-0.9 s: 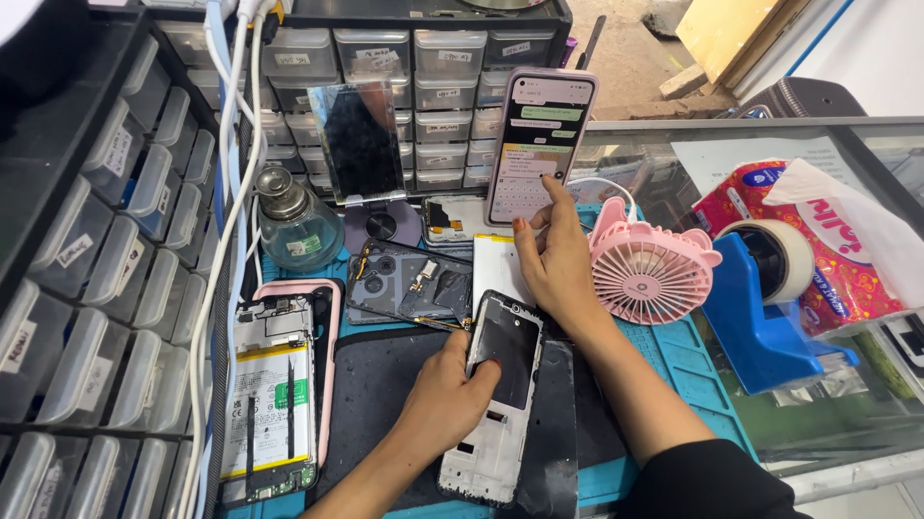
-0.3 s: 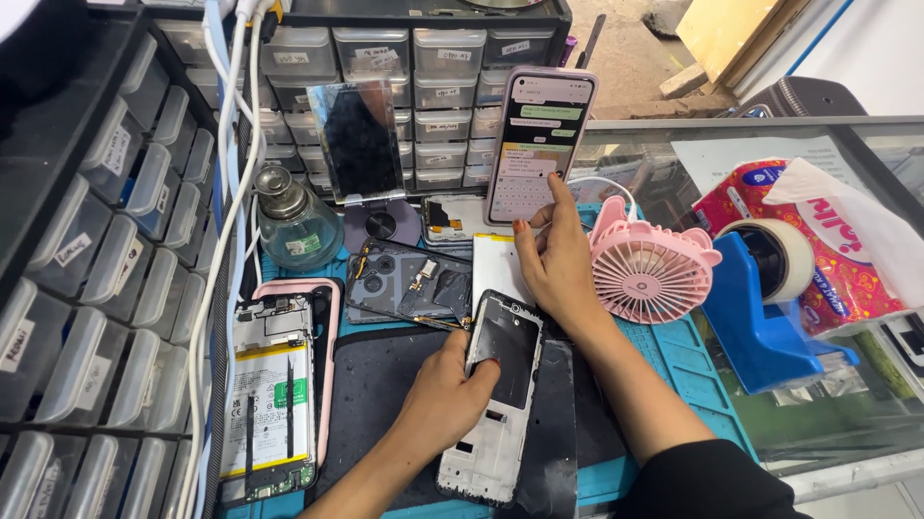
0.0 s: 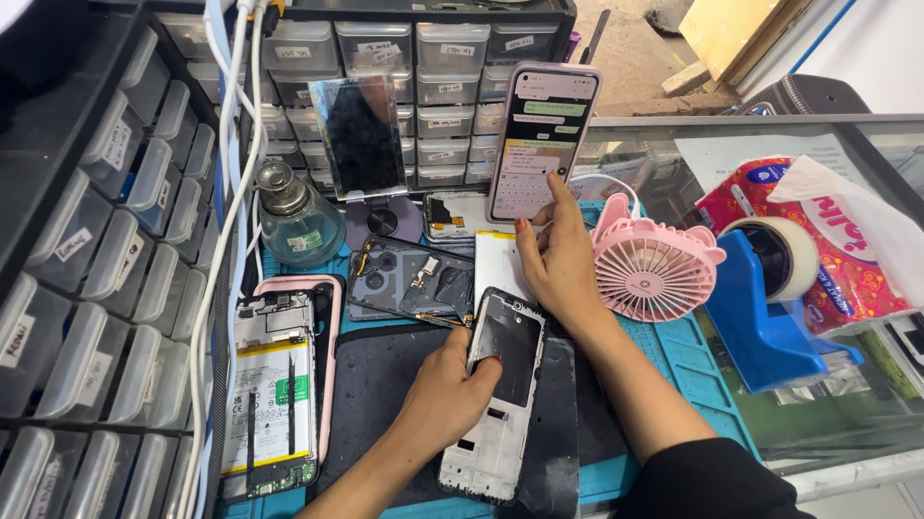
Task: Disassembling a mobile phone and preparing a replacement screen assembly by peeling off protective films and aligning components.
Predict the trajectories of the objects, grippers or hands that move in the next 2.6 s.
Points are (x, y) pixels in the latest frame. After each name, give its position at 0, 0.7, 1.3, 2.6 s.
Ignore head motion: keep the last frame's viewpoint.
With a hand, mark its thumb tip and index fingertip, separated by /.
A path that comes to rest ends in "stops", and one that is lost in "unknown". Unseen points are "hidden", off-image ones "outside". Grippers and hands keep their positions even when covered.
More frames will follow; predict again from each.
right hand: (523, 222)/(551, 178) (522, 226)/(547, 181) (509, 222)/(523, 173) (499, 222)/(514, 171)

